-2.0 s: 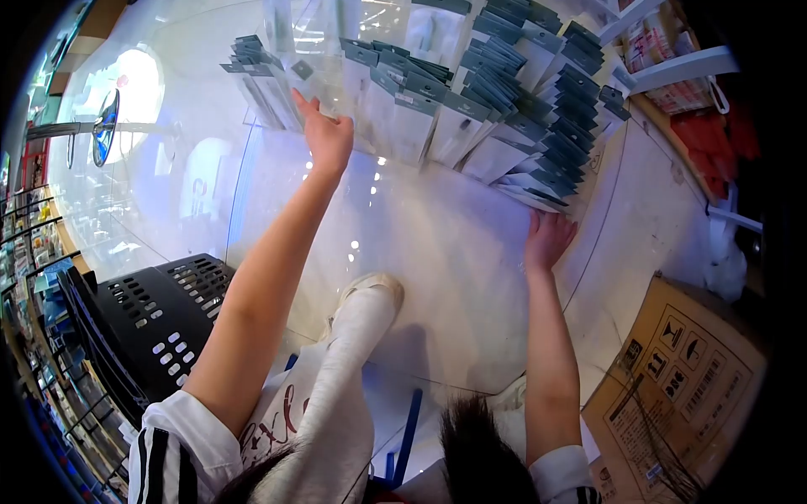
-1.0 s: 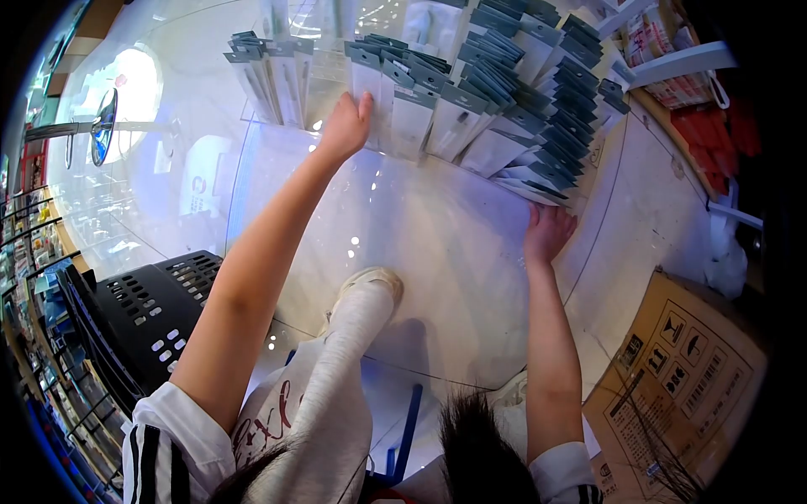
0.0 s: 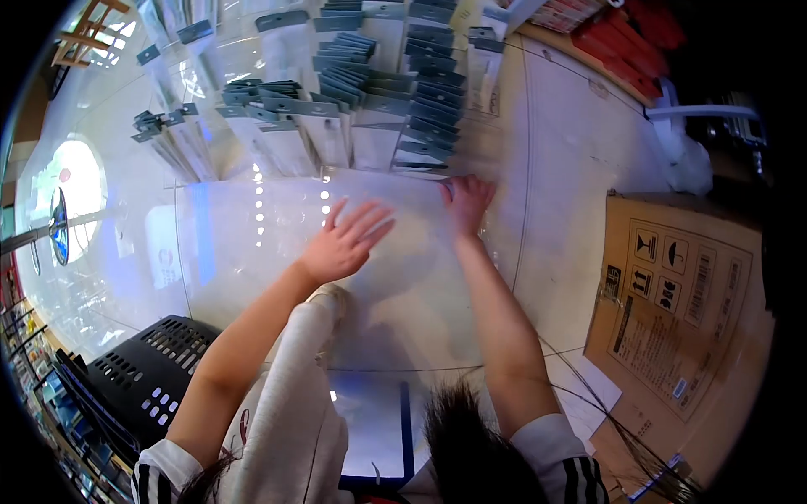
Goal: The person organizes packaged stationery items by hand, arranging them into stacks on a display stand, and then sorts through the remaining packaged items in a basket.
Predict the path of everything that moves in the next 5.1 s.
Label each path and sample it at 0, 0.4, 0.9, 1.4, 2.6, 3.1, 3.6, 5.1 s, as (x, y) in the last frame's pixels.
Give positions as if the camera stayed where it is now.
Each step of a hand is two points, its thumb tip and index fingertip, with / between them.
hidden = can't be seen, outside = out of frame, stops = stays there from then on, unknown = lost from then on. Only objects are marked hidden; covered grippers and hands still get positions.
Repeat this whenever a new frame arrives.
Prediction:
black plastic shopping basket: (136, 381) (136, 381) (136, 381) (136, 381) (136, 381) (136, 381) (136, 381) (156, 441)
clear packet with dark header: (483, 73) (483, 73) (483, 73) (527, 69) (473, 52) (473, 52) (473, 52) hidden
small white packet: hidden hidden hidden (502, 32) (501, 22) (483, 18) (486, 14) hidden
left hand: (364, 240)/(390, 218) (439, 165)/(453, 153) (432, 212)/(467, 204) (413, 233)/(444, 215) (370, 209)/(400, 188) (375, 208)/(409, 185) (426, 216)/(447, 203) outside/(206, 499)
right hand: (441, 187)/(452, 183) (446, 182)/(455, 175) (481, 97)/(518, 82) (518, 53)/(521, 53) (491, 36)/(504, 37) (469, 29)/(466, 31) (516, 68)/(520, 61) (227, 494)/(215, 483)

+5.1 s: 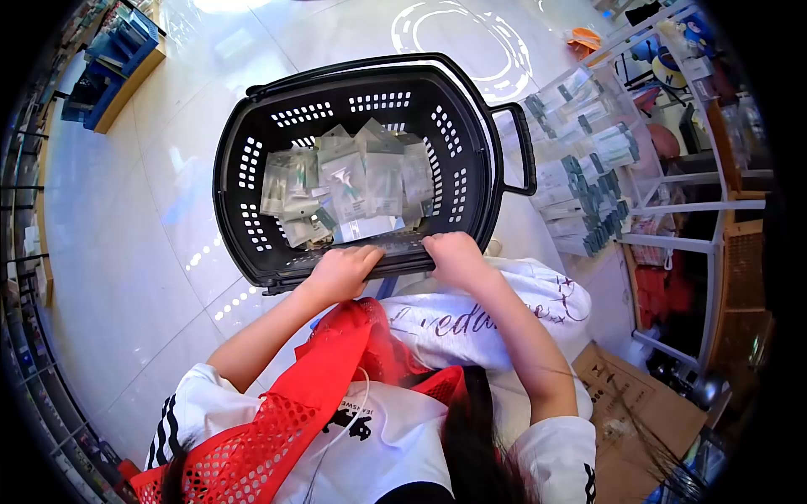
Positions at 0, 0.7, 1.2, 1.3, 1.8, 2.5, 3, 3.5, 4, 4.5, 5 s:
black plastic shopping basket: (358, 174) (448, 204) stops
bunch of clear packets with teal items: (417, 174) (417, 174) (476, 214) (486, 223) (513, 220) (541, 212) (581, 233) (582, 233) (576, 231) stops
clear packet with a teal item: hidden hidden hidden hidden (443, 188) (481, 167) hidden hidden hidden hidden hidden
left hand: (363, 277)/(381, 253) (448, 317)/(459, 292) (443, 203)/(426, 190) (464, 204)/(454, 199) (428, 191)/(426, 187) (452, 195)/(450, 172) (411, 183)/(403, 166) (445, 273)/(466, 269) (417, 253)/(423, 242) (420, 211)/(418, 202) (441, 229)/(458, 231)
right hand: (437, 266)/(433, 252) (485, 324)/(484, 295) (458, 233)/(473, 225) (465, 223)/(485, 214) (527, 221)/(525, 221) (555, 217)/(545, 201) (590, 249)/(584, 223) (587, 244)/(589, 225) (588, 240)/(584, 221) stops

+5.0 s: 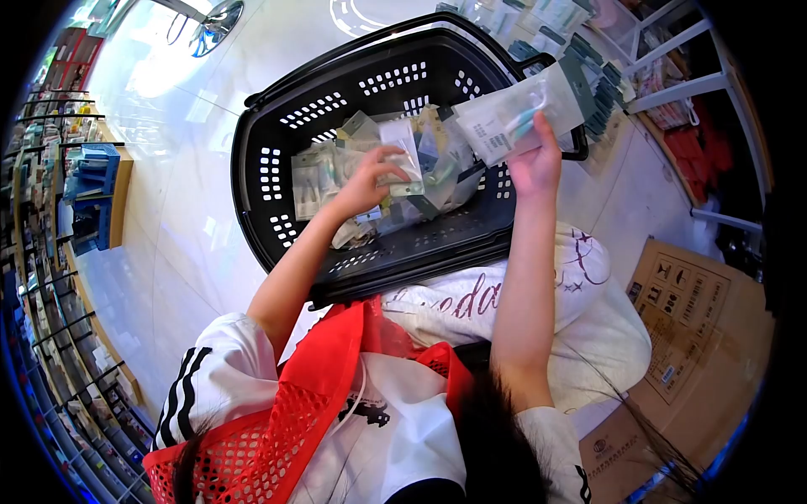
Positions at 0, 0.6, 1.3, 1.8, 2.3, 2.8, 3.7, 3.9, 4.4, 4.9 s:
bunch of clear packets with teal items: (523, 112) (520, 113) (511, 121) (436, 132) (469, 131) (483, 127) (486, 124) (486, 124) (479, 127) (478, 125)
clear packet with barcode label: hidden hidden hidden hidden hidden (364, 161) (321, 190) (346, 141) (411, 127) (411, 127)
left hand: (386, 186)/(404, 180) (330, 177)/(310, 168) (388, 165)/(377, 140) (390, 147)/(381, 126) (349, 237)/(357, 202) (378, 174)/(363, 160) (301, 140)/(303, 153) (315, 104)/(330, 95) (348, 211)/(351, 209) (340, 162)/(335, 163)
right hand: (539, 115)/(529, 97) (536, 116)/(525, 97) (525, 118)/(510, 104) (441, 128)/(427, 123) (490, 119)/(471, 114) (510, 119)/(488, 106) (502, 123)/(488, 107) stops

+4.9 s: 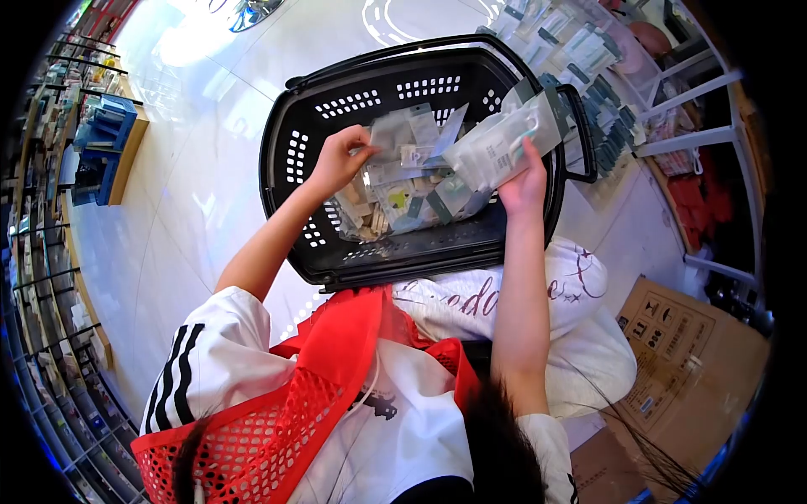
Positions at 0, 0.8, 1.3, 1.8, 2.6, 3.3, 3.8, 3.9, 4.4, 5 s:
bunch of clear packets with teal items: (507, 140) (522, 141) (519, 141) (529, 144) (514, 133) (461, 138) (474, 127) (478, 121) (463, 127) (456, 127)
left hand: (375, 150)/(370, 150) (416, 201)/(425, 185) (385, 161)/(382, 156) (363, 134)/(359, 118) (362, 115)/(361, 112) (440, 170)/(451, 165) (410, 145)/(407, 133) (407, 143)/(406, 132) (408, 140)/(410, 132) (393, 133)/(408, 149)
right hand: (529, 139)/(516, 124) (553, 147)/(536, 121) (550, 141)/(532, 118) (561, 148)/(546, 123) (533, 139)/(522, 120) (464, 148)/(469, 134) (476, 139)/(485, 127) (489, 133)/(494, 119) (517, 132)/(513, 119) (479, 137)/(480, 117)

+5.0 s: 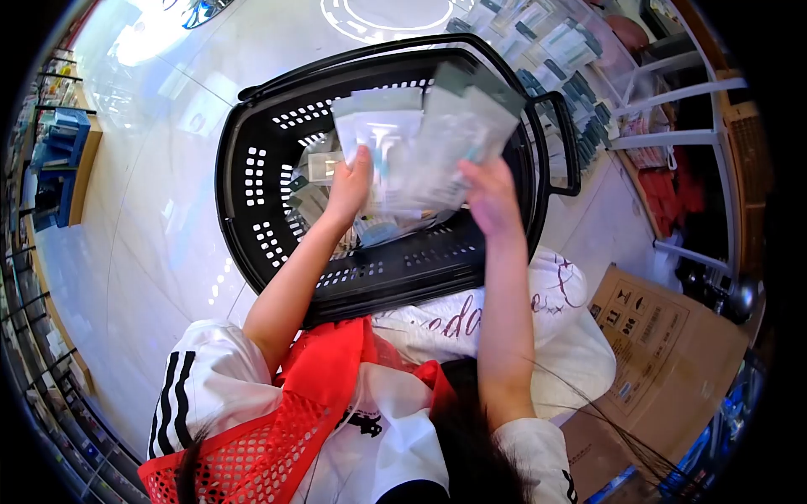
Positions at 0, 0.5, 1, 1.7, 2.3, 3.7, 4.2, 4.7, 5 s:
bunch of clear packets with teal items: (435, 141) (551, 148) (565, 149) (523, 145) (563, 146) (558, 151) (557, 141) (450, 161) (462, 155)
clear packet with a slim white item: hidden hidden hidden hidden hidden (434, 152) (389, 163) hidden hidden
left hand: (363, 147)/(378, 162) (458, 171)/(450, 167) (372, 145)/(369, 155) (413, 150)/(403, 122) (341, 138)/(342, 137) (445, 158)/(434, 154) (393, 138)/(415, 143) (430, 141)/(452, 148) (410, 134)/(440, 153)
right hand: (465, 159)/(464, 132) (565, 170)/(550, 133) (580, 171)/(563, 134) (543, 175)/(522, 143) (577, 174)/(567, 144) (576, 177)/(566, 148) (578, 168)/(565, 137) (473, 174)/(455, 154) (479, 170)/(467, 151)

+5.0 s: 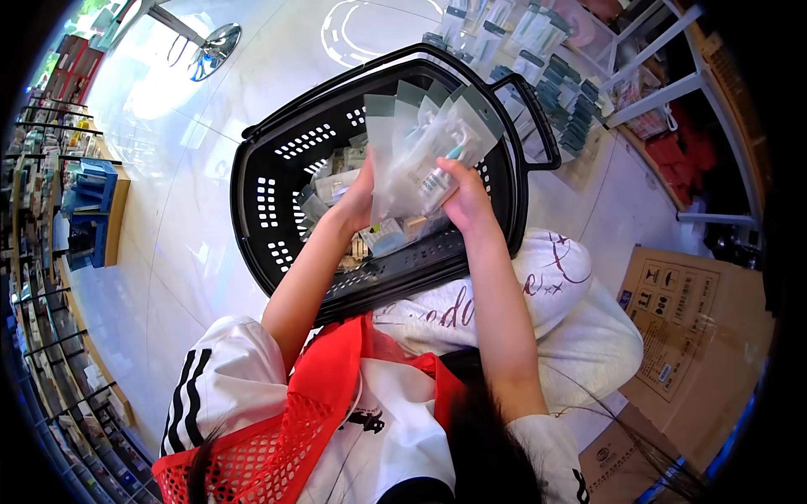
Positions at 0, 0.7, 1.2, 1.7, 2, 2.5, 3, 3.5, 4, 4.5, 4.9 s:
bunch of clear packets with teal items: (426, 151) (433, 137) (433, 148) (477, 149) (481, 145) (490, 147) (488, 146) (486, 145) (486, 142) (453, 173) (439, 161)
narrow clear packet with gray header: hidden hidden hidden hidden hidden (348, 181) (368, 184) (376, 191) (376, 191) hidden hidden
clear packet with a teal item: hidden hidden hidden hidden hidden hidden hidden hidden (325, 170) (362, 182) hidden
left hand: (373, 142)/(411, 155) (364, 151)/(359, 138) (424, 187)/(399, 152) (383, 168)/(375, 147) (349, 211)/(350, 194) (322, 162)/(367, 165) (364, 181)/(367, 180) (342, 180)/(316, 181) (320, 179)/(315, 171) (337, 160)/(347, 161) (387, 161)/(413, 159)
right hand: (441, 161)/(433, 148) (472, 154)/(462, 138) (438, 170)/(436, 151) (485, 155)/(472, 137) (495, 149)/(482, 133) (504, 150)/(490, 130) unknown

